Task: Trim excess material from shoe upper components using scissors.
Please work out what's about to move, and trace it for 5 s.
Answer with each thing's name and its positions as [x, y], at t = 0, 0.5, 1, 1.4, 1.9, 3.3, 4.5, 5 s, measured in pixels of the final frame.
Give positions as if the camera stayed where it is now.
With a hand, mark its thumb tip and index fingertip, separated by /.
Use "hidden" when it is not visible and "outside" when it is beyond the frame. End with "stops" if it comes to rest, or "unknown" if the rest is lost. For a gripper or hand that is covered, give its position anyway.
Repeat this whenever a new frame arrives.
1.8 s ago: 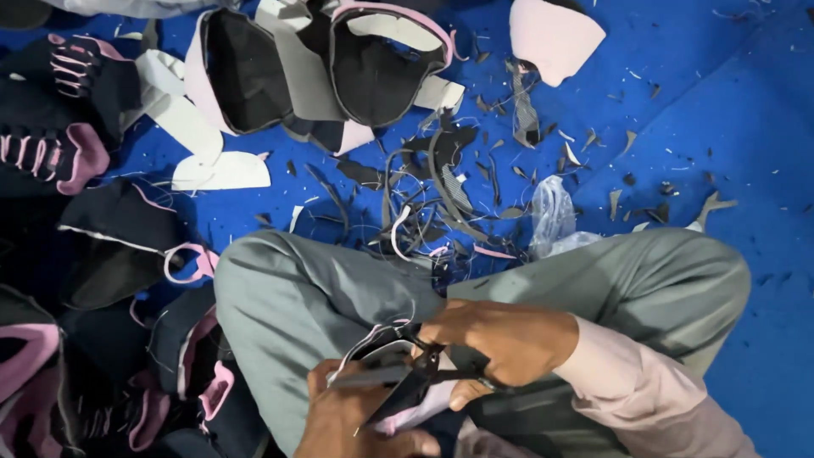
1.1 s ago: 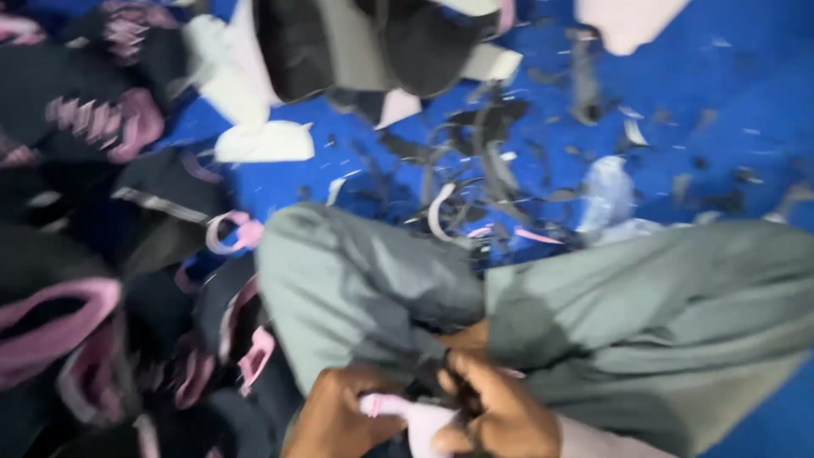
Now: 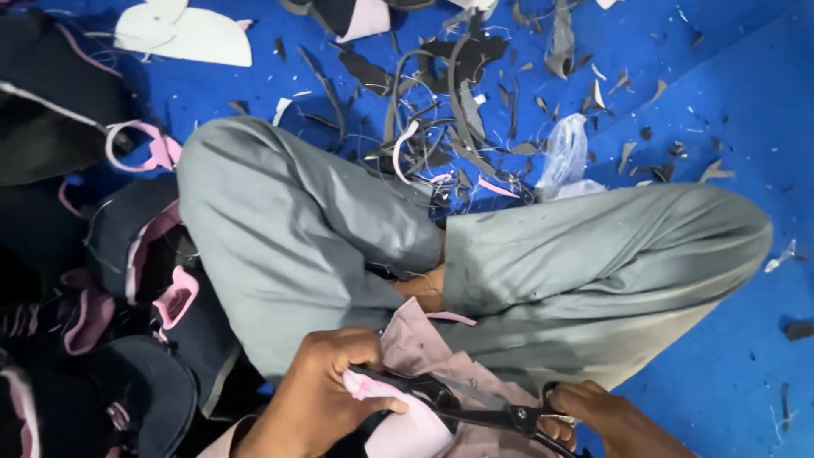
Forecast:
black-handled scissors: [515, 416] [506, 421] [514, 424] [506, 425] [576, 361] [506, 406] [508, 407] [475, 389]
left hand: [404, 408]/[363, 382] [407, 406]/[371, 376] [406, 407]/[375, 376] [407, 409]/[374, 377] [400, 392]/[377, 358] [403, 400]/[379, 374] [406, 397]/[366, 373] [408, 388]/[370, 368]
right hand: [561, 417]/[571, 427] outside/[541, 439] outside outside/[564, 456] [621, 436]/[621, 399] [567, 446]/[577, 431] [546, 453]/[555, 435] [495, 448]/[518, 414]

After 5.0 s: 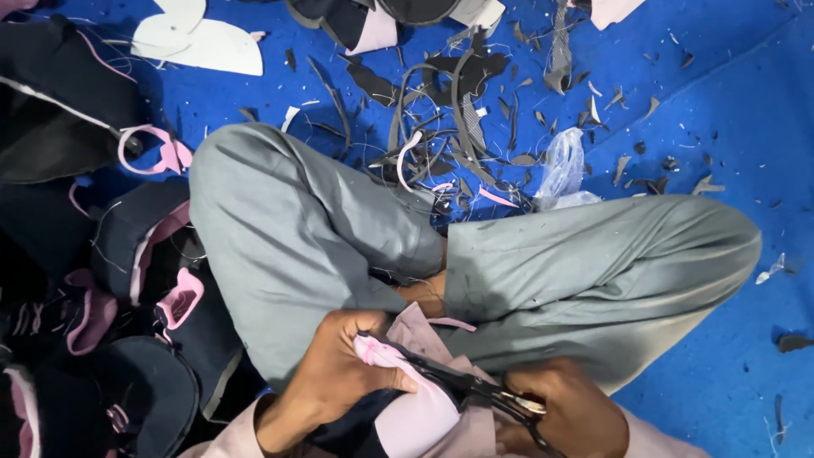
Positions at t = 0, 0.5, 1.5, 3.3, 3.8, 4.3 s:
black-handled scissors: [481, 388] [463, 372] [530, 357] hidden hidden [438, 410]
navy and pink shoe upper: [397, 410] [409, 397] [433, 394] [345, 380] [335, 376] [343, 366]
left hand: [417, 386]/[380, 367] [419, 375]/[390, 362] [441, 381]/[403, 359] [367, 439]/[361, 337] [351, 421]/[353, 332] [358, 410]/[360, 323]
right hand: [501, 444]/[523, 411] [488, 418]/[516, 399] [513, 398]/[532, 379] unknown

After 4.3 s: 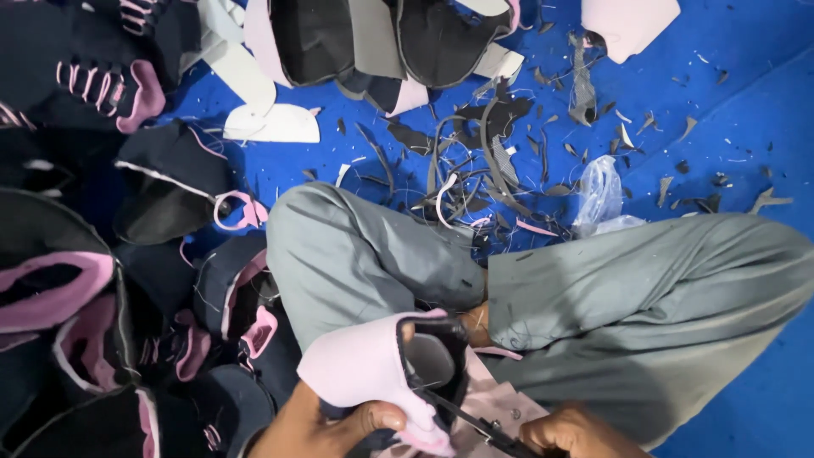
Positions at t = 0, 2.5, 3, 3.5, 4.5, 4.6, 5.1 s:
black-handled scissors: [490, 433] [516, 385] [594, 320] [534, 312] [681, 238] [698, 239] [526, 280]
navy and pink shoe upper: [382, 379] hidden [406, 319] [402, 325] [391, 314] [385, 309] [375, 321]
right hand: [545, 457]/[557, 446] [528, 417]/[549, 402] [593, 340]/[646, 320] [550, 340]/[600, 318] [600, 343]/[618, 322] [609, 321]/[618, 310] [555, 283]/[579, 273]

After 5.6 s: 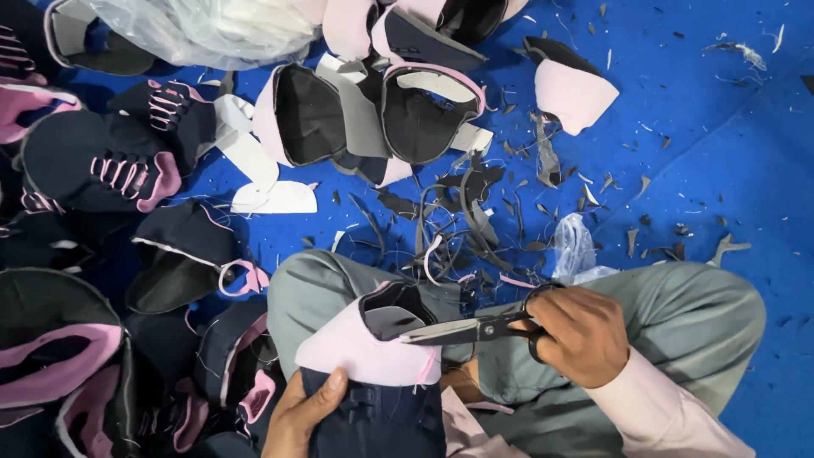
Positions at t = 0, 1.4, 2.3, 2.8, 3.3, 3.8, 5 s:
black-handled scissors: [487, 328] [413, 377] [427, 363] [390, 312] [382, 304] [370, 292] [369, 284]
navy and pink shoe upper: [375, 375] [303, 292] [322, 300] [327, 297] [317, 287] [310, 288] [317, 289]
left hand: [334, 369]/[343, 348] [315, 334]/[321, 307] [304, 252]/[304, 254] [316, 254]/[318, 255] [293, 281]/[296, 280] [276, 264]/[278, 262] [290, 252]/[290, 253]
right hand: [525, 328]/[537, 315] [469, 386]/[456, 370] [462, 384]/[475, 368] [411, 346]/[441, 337] [406, 329]/[430, 326] [416, 323]/[419, 313] [413, 314]/[418, 305]

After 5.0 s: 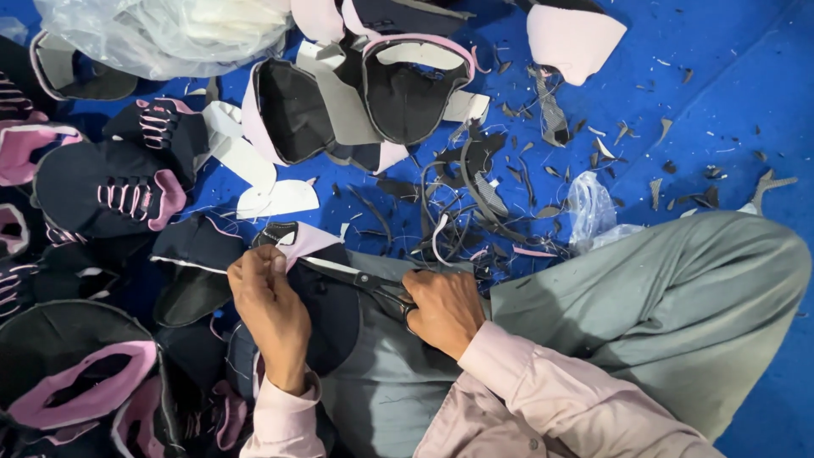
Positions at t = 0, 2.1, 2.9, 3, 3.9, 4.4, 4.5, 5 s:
black-handled scissors: [364, 280] [575, 116] [577, 117] [573, 111] [549, 162] [493, 202] [498, 208] [508, 232]
navy and pink shoe upper with loose pink trim: [413, 87] [413, 87] [399, 84] [398, 83] [497, 264] [456, 284] [464, 297] [279, 286]
right hand: [412, 304]/[416, 295] [556, 163]/[578, 172] [555, 158]/[571, 172] [550, 164]/[571, 182] [541, 236]/[532, 197] [500, 281]/[505, 253] [501, 270]/[507, 247] [487, 256]/[504, 242]

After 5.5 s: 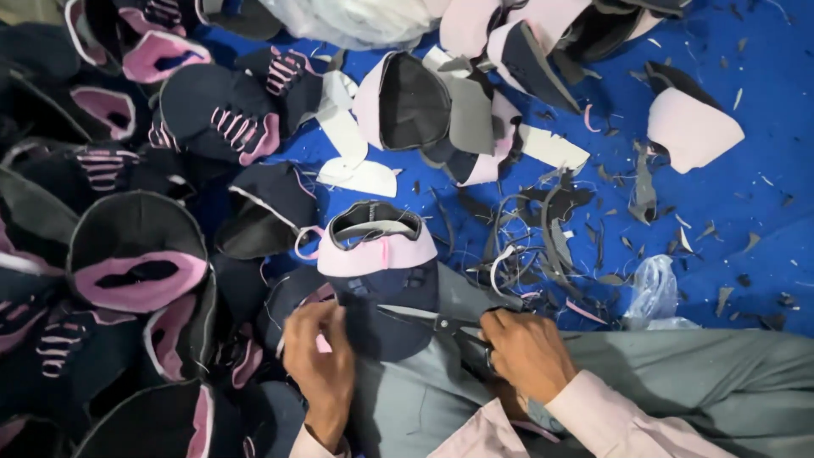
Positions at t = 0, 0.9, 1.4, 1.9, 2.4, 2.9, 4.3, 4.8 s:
black-handled scissors: [444, 324] [439, 309] [433, 329] [424, 332] [434, 333] [454, 324] [455, 296] [447, 304]
navy and pink shoe upper with loose pink trim: [379, 274] [381, 275] [389, 262] [389, 253] [388, 253] [398, 247] [384, 257] [382, 255]
left hand: [342, 308]/[333, 299] [362, 306]/[358, 308] [382, 312]/[374, 309] [419, 286]/[423, 268] [406, 270]/[418, 261] [444, 269]/[448, 262] [397, 233]/[400, 240] [399, 235]/[401, 243]
right hand: [491, 343]/[492, 332] [490, 323]/[485, 308] [476, 354]/[477, 348] [477, 359]/[479, 352] [488, 367]/[486, 349] [507, 364]/[506, 355] [478, 333]/[500, 328] [454, 354]/[482, 357]

